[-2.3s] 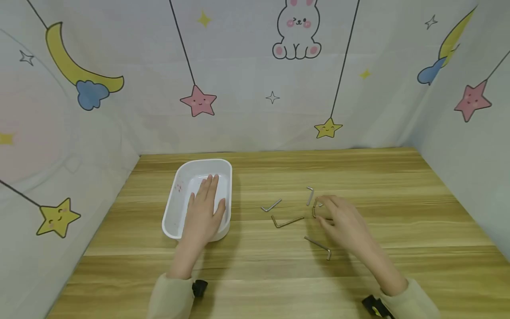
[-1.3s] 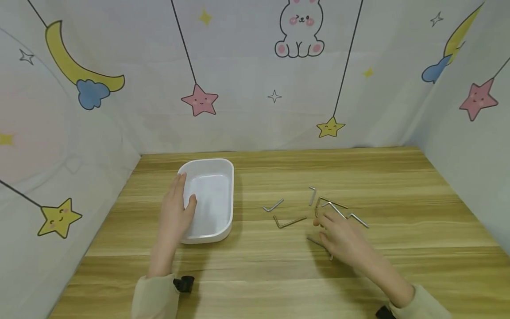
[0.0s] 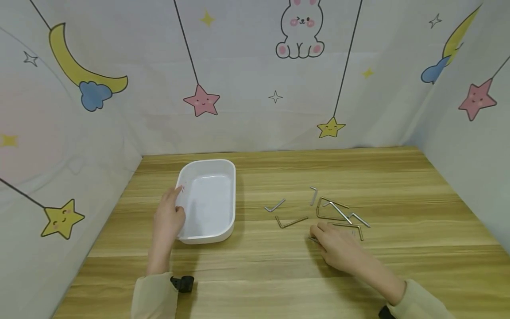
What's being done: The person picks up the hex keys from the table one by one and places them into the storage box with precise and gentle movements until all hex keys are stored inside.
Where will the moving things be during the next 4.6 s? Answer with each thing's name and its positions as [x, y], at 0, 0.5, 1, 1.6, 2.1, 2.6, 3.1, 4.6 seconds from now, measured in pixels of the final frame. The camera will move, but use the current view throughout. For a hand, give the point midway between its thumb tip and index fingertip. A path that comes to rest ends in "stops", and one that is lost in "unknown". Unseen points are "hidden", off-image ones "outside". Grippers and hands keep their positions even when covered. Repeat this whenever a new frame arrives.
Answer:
silver hex key: [314, 239] [314, 240] [313, 237] [304, 231] [293, 224] [279, 217] [268, 211] [222, 198]
right hand: [311, 240] [311, 239] [309, 236] [304, 230] [293, 223] [281, 216] [268, 211] [224, 199]

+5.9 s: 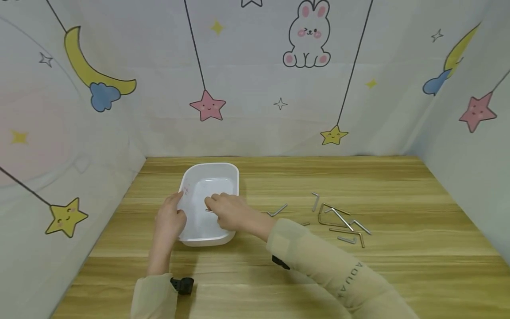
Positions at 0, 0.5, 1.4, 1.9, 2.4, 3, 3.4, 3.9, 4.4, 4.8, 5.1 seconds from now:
silver hex key: [211, 211] [213, 215] [221, 220] stops
right hand: [213, 211] [215, 214] [216, 213] [217, 210] [221, 208] [227, 214] [236, 218] [248, 220] [256, 224] [261, 225] [266, 227]

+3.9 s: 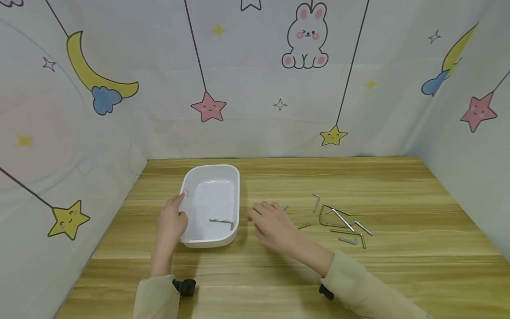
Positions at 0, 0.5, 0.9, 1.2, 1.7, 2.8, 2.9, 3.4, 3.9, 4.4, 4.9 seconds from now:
long brass-colored hex key: [302, 227] [302, 227] [302, 227] [302, 227] [302, 227] [302, 227] [302, 227] hidden hidden hidden [282, 234]
right hand: [249, 221] [256, 224] [262, 226] [267, 228] [272, 228] [283, 230] [283, 229] stops

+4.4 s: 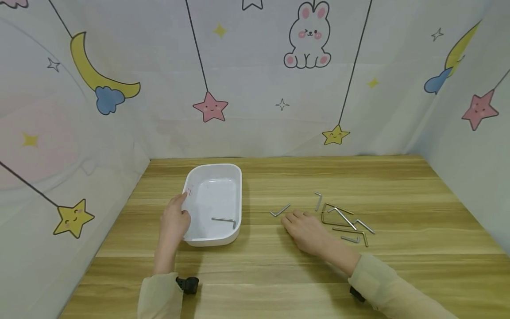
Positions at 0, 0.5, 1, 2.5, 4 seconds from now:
long brass-colored hex key: hidden [286, 231] [285, 232] [270, 217] [245, 210]
right hand: [282, 224] [283, 226] [282, 228] [269, 217] [245, 210]

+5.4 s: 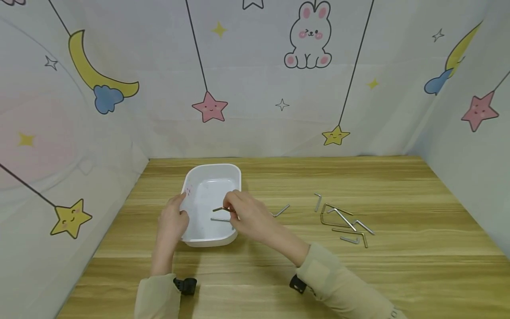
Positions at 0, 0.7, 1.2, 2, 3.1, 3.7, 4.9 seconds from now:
long brass-colored hex key: [227, 209] [222, 210] [219, 211] [211, 214] [210, 223] [210, 221] [216, 224]
right hand: [228, 210] [221, 212] [217, 212] [211, 215] [211, 223] [209, 219] [207, 216]

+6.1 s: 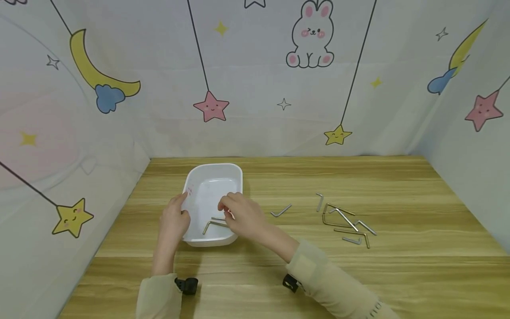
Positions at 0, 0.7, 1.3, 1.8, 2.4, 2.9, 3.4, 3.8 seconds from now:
right hand: [220, 211] [233, 215] [244, 221] [253, 223] [261, 220] [270, 213] stops

